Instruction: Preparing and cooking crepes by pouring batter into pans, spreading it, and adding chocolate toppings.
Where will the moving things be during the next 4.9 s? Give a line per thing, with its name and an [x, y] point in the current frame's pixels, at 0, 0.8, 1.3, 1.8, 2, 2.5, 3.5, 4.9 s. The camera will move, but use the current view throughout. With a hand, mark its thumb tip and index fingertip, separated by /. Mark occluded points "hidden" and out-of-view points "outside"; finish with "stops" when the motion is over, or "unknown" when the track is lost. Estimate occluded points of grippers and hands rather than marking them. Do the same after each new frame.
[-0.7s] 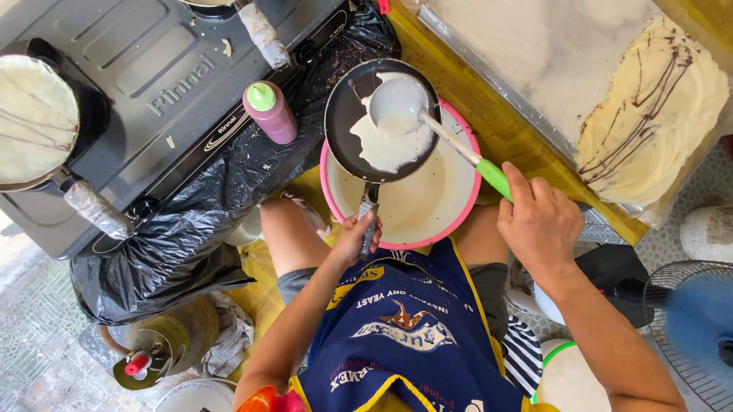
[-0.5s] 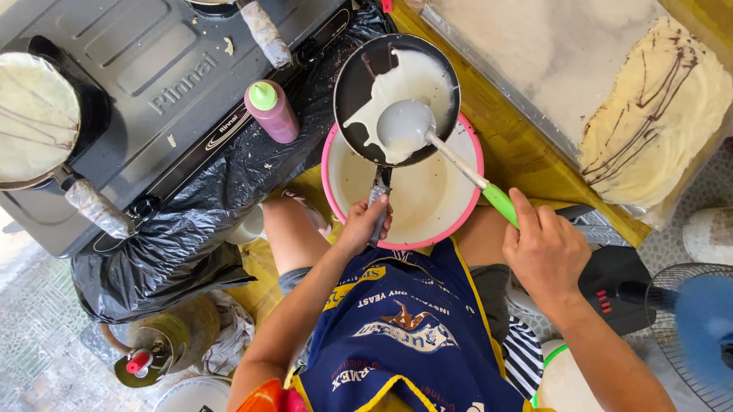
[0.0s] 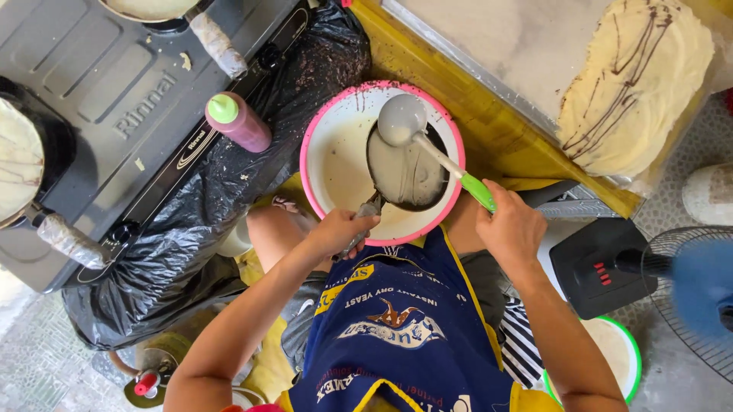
black frying pan with wrapped handle: [408, 166] [384, 160] [384, 168] [371, 149] [395, 155] [153, 74] outside outside
black frying pan with wrapped handle: [14, 162] [14, 162] [14, 162] [14, 162] [14, 162] outside [707, 85] [126, 183]
metal ladle with green handle: [435, 152] [462, 161] [421, 212] [427, 215] [429, 216] [435, 220] stops
crepe with chocolate stripes: [14, 160] [14, 160] [14, 160] [14, 160] [14, 160] outside [618, 112] [618, 112]
left hand: [375, 219]/[364, 235] [350, 226]/[334, 234] [332, 224]/[322, 230] [355, 221]/[354, 228] [332, 213]/[338, 219] [180, 197]/[200, 210] [216, 258]/[261, 253] [238, 273]/[241, 278]
right hand: [487, 206]/[489, 183] [504, 209]/[507, 191] [454, 230]/[445, 218] [326, 225]/[323, 211] [128, 230]/[145, 223] [40, 144]/[26, 160] [641, 183]/[684, 156] [262, 171]/[287, 107]

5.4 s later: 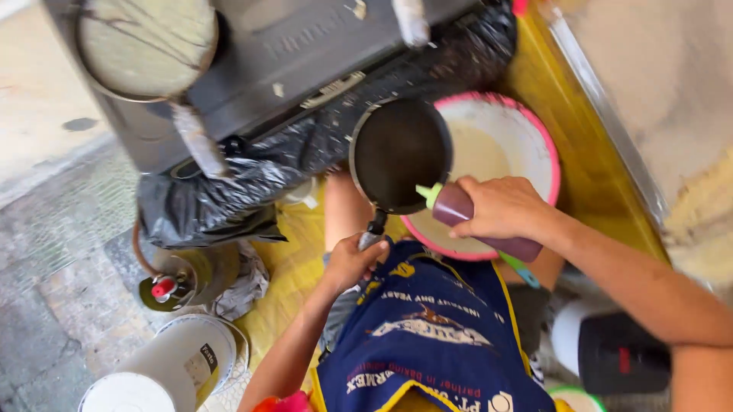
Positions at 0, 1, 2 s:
black frying pan with wrapped handle: [401, 156] [211, 120] [462, 174]
metal ladle with green handle: [512, 263] hidden [538, 245]
chocolate squeeze bottle with green cap: [479, 221] [395, 110] [356, 108]
left hand: [383, 246]/[375, 252] [304, 248]/[298, 247] [405, 229]/[376, 226]
right hand: [452, 237]/[463, 188] [375, 133]/[406, 93] [578, 280]/[582, 268]

